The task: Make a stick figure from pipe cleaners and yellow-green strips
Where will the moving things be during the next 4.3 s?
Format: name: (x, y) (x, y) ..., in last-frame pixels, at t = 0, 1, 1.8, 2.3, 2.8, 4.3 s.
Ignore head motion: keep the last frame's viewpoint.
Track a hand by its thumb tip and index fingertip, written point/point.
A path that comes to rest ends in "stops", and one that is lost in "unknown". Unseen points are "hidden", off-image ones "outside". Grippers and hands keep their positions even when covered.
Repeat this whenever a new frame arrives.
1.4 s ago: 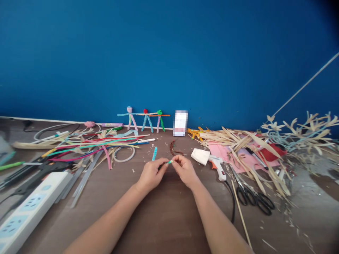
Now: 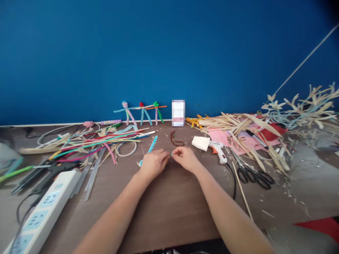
light blue pipe cleaner figure: (149, 152) (149, 146) (159, 148) (160, 148) (163, 150) (154, 151)
left hand: (169, 156)/(169, 157) (167, 153)/(168, 154) (169, 158)/(168, 162) (170, 157)/(168, 162) (171, 160)/(166, 166) (169, 157)/(171, 153)
right hand: (173, 156)/(172, 156) (172, 151)/(170, 151) (172, 158)/(171, 160) (170, 159)/(170, 158) (172, 161)/(171, 161) (213, 144)/(217, 145)

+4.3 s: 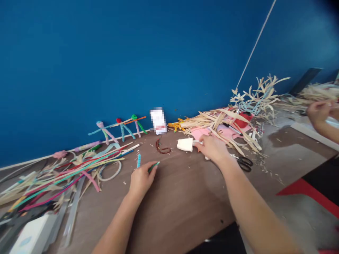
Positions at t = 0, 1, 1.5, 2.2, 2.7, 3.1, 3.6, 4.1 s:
light blue pipe cleaner figure: (139, 166) (135, 165) (135, 165) (147, 175) (133, 162) (143, 160) (141, 161) (119, 164)
white hot glue gun: (201, 145) (226, 146) (216, 147) (191, 157) (195, 152) (185, 155) (185, 155) (195, 147)
white paper cup: (185, 145) (207, 148) (196, 150) (171, 172) (139, 155) stops
left hand: (156, 167)/(157, 163) (152, 165)/(155, 162) (151, 165)/(154, 162) (165, 181)/(171, 181) (149, 163)/(152, 161) (156, 166)/(159, 166) (156, 167)/(159, 167) (141, 161)/(144, 157)
right hand: (194, 144)/(199, 144) (225, 153)/(226, 151) (216, 155)/(215, 151) (198, 167)/(195, 160) (196, 163)/(197, 157) (188, 167)/(188, 160) (189, 167)/(189, 159) (194, 157)/(195, 154)

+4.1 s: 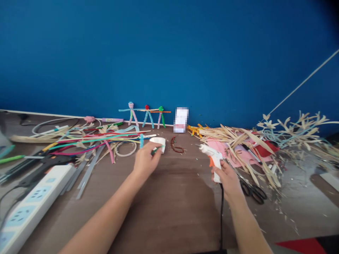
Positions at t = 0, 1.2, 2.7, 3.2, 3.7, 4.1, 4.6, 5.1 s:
light blue pipe cleaner figure: (141, 145) (154, 153) (158, 153) (157, 154) (147, 146) (114, 127) (115, 125) (106, 91)
long teal-green pipe cleaner: (95, 140) (95, 140) (95, 140) (95, 140) (95, 140) (95, 140) (99, 139) (31, 128)
white hot glue gun: (215, 157) (187, 147) (212, 157) (209, 160) stops
white paper cup: (158, 144) (173, 147) (196, 148) stops
left hand: (161, 150)/(163, 147) (166, 161)/(169, 162) (172, 163)/(173, 163) (170, 166)/(172, 165) (162, 154)/(163, 153) (131, 131)/(130, 132) (129, 134)/(130, 134) (132, 114)/(132, 116)
right hand: (211, 166)/(212, 163) (181, 151)/(187, 152) (190, 158)/(188, 153) (174, 164)/(175, 167) (175, 167)/(173, 159) (176, 164)/(172, 164) stops

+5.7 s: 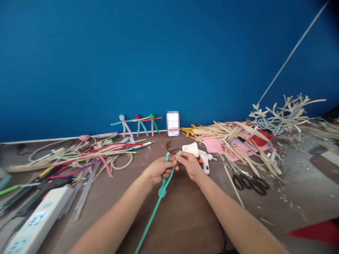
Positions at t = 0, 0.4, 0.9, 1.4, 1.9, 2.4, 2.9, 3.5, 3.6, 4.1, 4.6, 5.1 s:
light blue pipe cleaner figure: (164, 181) (161, 177) (146, 155) (151, 159) (151, 160) (147, 162) (141, 167) (145, 166) (145, 167) (149, 167) stops
long teal-green pipe cleaner: (157, 205) (183, 199) (191, 200) (187, 196) (186, 196) (187, 199) (186, 201) (180, 203) (180, 203) (181, 204) (184, 203) (186, 199)
left hand: (178, 160)/(176, 164) (160, 150)/(170, 154) (166, 158)/(170, 158) (166, 163)/(167, 162) (166, 164)/(167, 163) (165, 165)/(167, 165) (164, 168)/(168, 167) (166, 170)/(171, 167) stops
right hand: (177, 156)/(175, 158) (181, 147)/(180, 150) (174, 155)/(171, 155) (169, 164)/(168, 167) (169, 165)/(167, 166) (168, 168)/(165, 167) (168, 173)/(165, 171) (169, 166)/(171, 169) (169, 167)/(171, 169) (171, 169)/(173, 171) (172, 169)/(173, 170) (169, 171)/(170, 170)

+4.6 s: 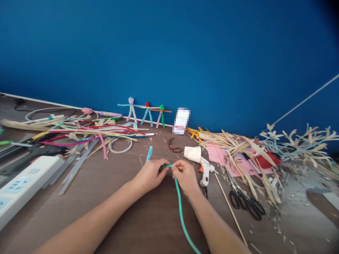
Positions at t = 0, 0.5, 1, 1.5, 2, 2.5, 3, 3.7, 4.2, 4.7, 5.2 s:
long teal-green pipe cleaner: (181, 210) (184, 207) (183, 209) (181, 205) (180, 209) (185, 209) (187, 210) (183, 209) (183, 209) (184, 210) (189, 216)
white hot glue gun: (206, 168) (206, 168) (206, 168) (206, 168) (206, 168) (218, 168) (234, 170) (192, 170) (192, 169) (193, 169) (237, 172)
white paper cup: (193, 154) (193, 154) (193, 154) (193, 154) (193, 154) (195, 156) (206, 165) stops
right hand: (172, 168)/(173, 170) (169, 169)/(169, 168) (168, 170)/(167, 168) (170, 169)/(169, 168) (202, 171)/(210, 178) (215, 174)/(218, 175) (229, 177)/(235, 178) (194, 182)/(199, 176) (193, 181)/(198, 175) (195, 180)/(200, 175) (236, 177)/(243, 178)

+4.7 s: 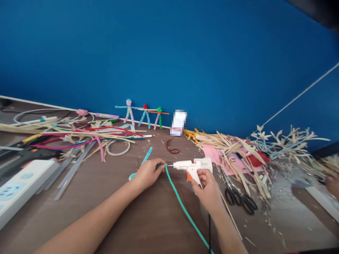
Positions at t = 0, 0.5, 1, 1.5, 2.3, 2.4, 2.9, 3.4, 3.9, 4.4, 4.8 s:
long teal-green pipe cleaner: (184, 209) (188, 214) (186, 213) (186, 212) (183, 212) (186, 212) (202, 221) (173, 177) (169, 176) (202, 223) (203, 226)
white hot glue gun: (191, 169) (231, 171) (211, 171) (206, 165) stops
white paper cup: (204, 164) (204, 164) (196, 161) (192, 155) stops
left hand: (163, 167)/(166, 167) (164, 167)/(166, 167) (164, 168)/(167, 168) (164, 168)/(166, 168) (162, 167)/(165, 167) (162, 167)/(165, 167) (163, 171)/(166, 172) (164, 170)/(166, 172) (162, 172)/(165, 174) stops
right hand: (194, 180)/(198, 174) (231, 175)/(237, 176) (209, 169)/(212, 172) (204, 165)/(208, 167) (165, 176)/(165, 178) (166, 178)/(165, 178) (171, 175)/(168, 172) stops

